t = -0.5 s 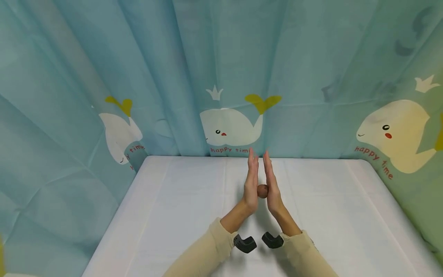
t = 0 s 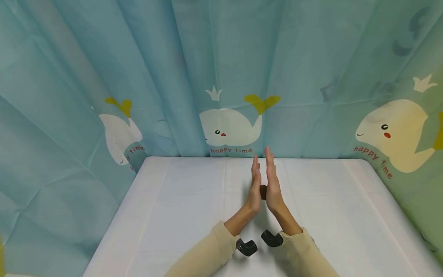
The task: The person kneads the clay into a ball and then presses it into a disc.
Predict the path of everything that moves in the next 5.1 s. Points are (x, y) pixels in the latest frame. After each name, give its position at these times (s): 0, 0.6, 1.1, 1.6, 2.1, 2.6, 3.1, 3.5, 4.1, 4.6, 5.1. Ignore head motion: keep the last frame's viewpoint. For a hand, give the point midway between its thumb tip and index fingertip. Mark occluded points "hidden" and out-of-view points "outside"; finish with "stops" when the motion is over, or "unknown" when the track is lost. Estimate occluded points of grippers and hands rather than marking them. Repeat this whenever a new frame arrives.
left hand: (256, 161) (249, 155) (249, 155) (252, 159) (249, 153) (252, 155) (257, 159) (252, 151) (255, 158) (253, 155) (254, 161)
right hand: (270, 158) (265, 166) (267, 162) (268, 158) (262, 167) (267, 165) (271, 159) (269, 167) (269, 163) (270, 164) (275, 163)

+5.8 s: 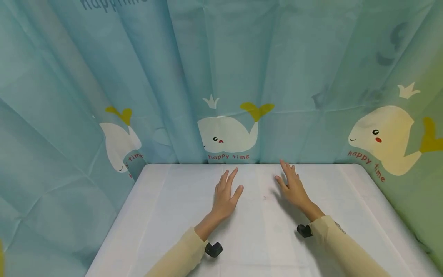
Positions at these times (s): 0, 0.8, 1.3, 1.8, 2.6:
left hand: (240, 177) (228, 181) (218, 179) (215, 176) unknown
right hand: (278, 169) (276, 179) (271, 181) unknown

